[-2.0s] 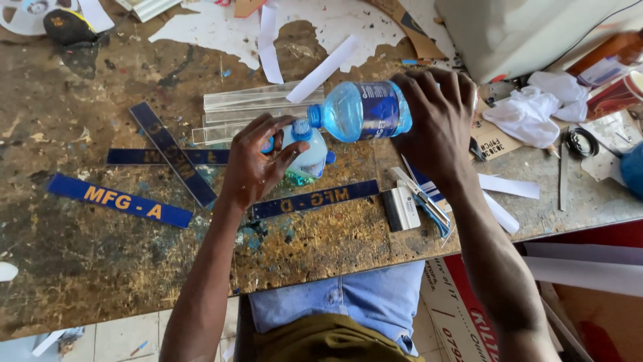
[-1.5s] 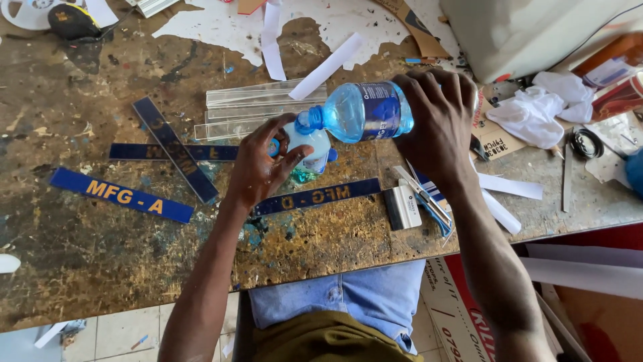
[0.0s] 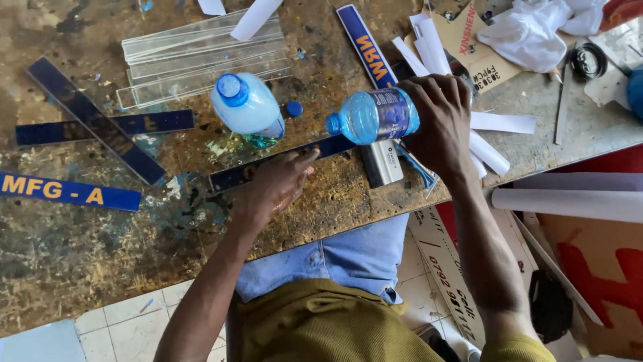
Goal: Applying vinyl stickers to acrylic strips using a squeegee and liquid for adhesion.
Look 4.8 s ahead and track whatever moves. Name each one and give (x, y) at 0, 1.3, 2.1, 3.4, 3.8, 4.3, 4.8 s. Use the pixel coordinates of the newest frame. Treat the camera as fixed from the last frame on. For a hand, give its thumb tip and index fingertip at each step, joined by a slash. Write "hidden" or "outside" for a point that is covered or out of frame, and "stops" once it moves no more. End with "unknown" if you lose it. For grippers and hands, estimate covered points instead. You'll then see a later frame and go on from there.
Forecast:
clear water bottle with dark blue label: (387, 114) (408, 122) (380, 128) (338, 138) (337, 133) (340, 120) (349, 78)
left hand: (305, 172)/(307, 155) (333, 160)/(342, 141) (280, 189)/(285, 166) (263, 169)/(256, 160) (263, 168)/(255, 159) (249, 169)/(240, 168) (205, 161)/(207, 137)
right hand: (395, 116)/(396, 85) (420, 128)/(418, 95) (395, 133)/(390, 101) (344, 150)/(340, 114) (338, 151)/(337, 111) (326, 153)/(341, 103) (314, 109)/(347, 69)

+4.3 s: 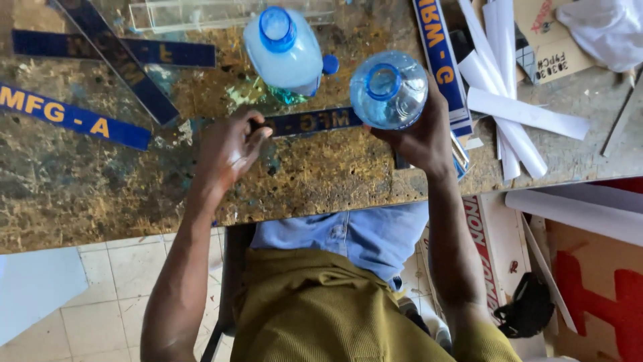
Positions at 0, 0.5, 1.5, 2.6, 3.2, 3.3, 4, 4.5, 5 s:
clear water bottle with dark blue label: (392, 93) (409, 42) (392, 108) (399, 11) stops
foamy soap bottle with green liquid: (284, 56) (284, 56) (284, 56) (284, 56) (307, 71) (318, 70) (316, 60) (315, 54) (314, 65)
light blue bottle cap with sticker: hidden (220, 99) (288, 141) (276, 58) (296, 52) (308, 45) (317, 2) (314, 4) (323, 39)
left hand: (272, 127)/(262, 124) (228, 111)/(234, 84) (327, 144)/(306, 109) (301, 58)/(305, 19) (288, 58)/(313, 19) (300, 47)/(326, 9) outside outside (340, 13)/(357, 30)
right hand: (364, 127)/(394, 71) (359, 71)/(406, 29) (358, 142)/(393, 90) (356, 84)/(420, 50) (274, 93)/(304, 25) (282, 94)/(312, 25) (294, 82)/(325, 44) (293, 77)/(325, 25) (290, 87)/(316, 32)

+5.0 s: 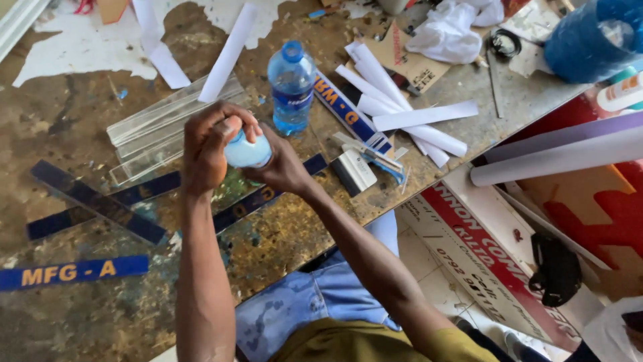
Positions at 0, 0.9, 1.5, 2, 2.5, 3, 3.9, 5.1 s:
small white rag: (445, 34) (445, 34) (445, 34) (358, 72) (345, 110) (326, 145) (296, 153) (390, 119)
long white cloth scrap: hidden hidden hidden (469, 49) hidden hidden (397, 161) hidden
left hand: (235, 120)/(254, 122) (388, 112)/(389, 110) (388, 110)/(390, 102) (387, 122)/(367, 88) (354, 131)/(361, 111) (316, 157)/(316, 136) (281, 169)/(285, 171) unknown
right hand: (239, 171)/(242, 129) (376, 128)/(374, 116) (442, 55)/(454, 27) (419, 98)/(415, 69) (399, 134)/(391, 101) (378, 158)/(384, 147) (416, 143)/(420, 135) (404, 115)/(400, 95)

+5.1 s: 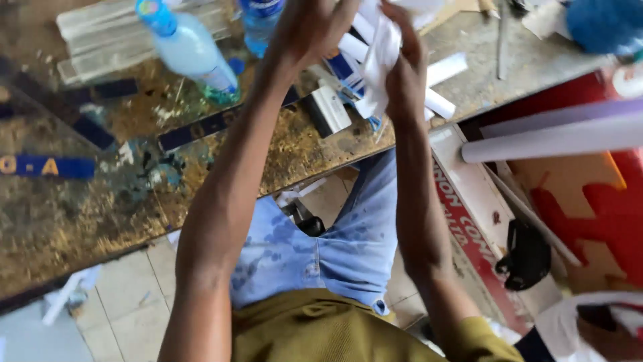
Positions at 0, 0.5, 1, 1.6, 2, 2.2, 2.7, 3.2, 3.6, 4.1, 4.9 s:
small white rag: (380, 65) (286, 137) (280, 132) (189, 174) (275, 125) (263, 122) (189, 191) (235, 177) (231, 198) (336, 177) (301, 185)
right hand: (379, 41)/(378, 15) (289, 174)/(279, 136) (245, 175)/(260, 139) (174, 218)/(156, 200) (271, 151)/(266, 132) (242, 163)/(240, 137) (218, 217)/(200, 212) (266, 197)/(248, 191) (250, 214)/(239, 212) (343, 176)/(339, 183) (304, 186)/(309, 179)

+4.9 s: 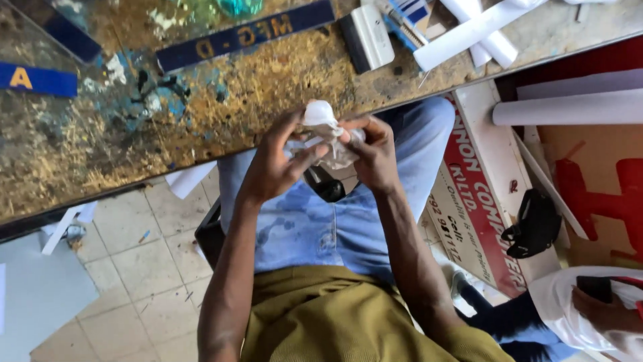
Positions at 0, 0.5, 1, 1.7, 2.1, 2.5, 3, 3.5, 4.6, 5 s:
small white rag: (325, 134) (324, 132) (255, 88) (106, 112) (265, 75) (254, 64) (344, 44) (329, 41) (326, 69) (330, 69)
left hand: (327, 144)/(316, 106) (320, 148)/(322, 125) (149, 141)/(147, 129) (96, 146)/(97, 134) (200, 118)/(201, 99) (244, 108)/(245, 90) (256, 106)/(258, 86) (269, 103)/(276, 83) (311, 108)/(305, 78) (331, 116)/(335, 48)
right hand: (331, 134)/(337, 127) (333, 127)/(331, 100) (244, 122)/(248, 78) (123, 163)/(121, 148) (271, 110)/(262, 94) (260, 109)/(244, 86) (343, 95)/(338, 60) (323, 92)/(320, 55) (341, 93)/(336, 70) (344, 90)/(336, 71)

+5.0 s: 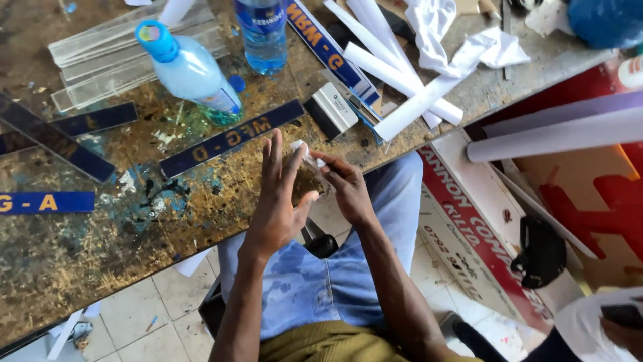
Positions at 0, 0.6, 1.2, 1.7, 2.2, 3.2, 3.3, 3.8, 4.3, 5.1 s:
clear water bottle with dark blue label: (262, 24) (262, 24) (262, 24) (262, 24) (289, 11) (353, 164) (350, 162) (354, 148) (347, 61) (277, 32)
white squeegee with black felt edge: (332, 111) (332, 111) (332, 111) (332, 111) (330, 121) (289, 128) (293, 123) (307, 103) (298, 102) (299, 118)
small white rag: (305, 154) (315, 167) (305, 174) outside hidden hidden hidden hidden hidden hidden
left hand: (311, 193)/(304, 142) (313, 191)/(299, 158) (304, 182)/(284, 146) (300, 165)/(300, 146) (331, 135)/(322, 104) (282, 122)/(274, 116) (279, 118)/(278, 112) (299, 107)/(300, 99) (284, 106)/(283, 96) (288, 126)/(271, 115)
right hand: (320, 167)/(312, 152) (322, 170)/(314, 156) (308, 178)/(306, 151) (314, 39)/outside (273, 33)/outside (358, 192)/(350, 138) (358, 190)/(351, 138) (353, 184)/(365, 126) (320, 100)/(352, 30) (320, 91)/(314, 84)

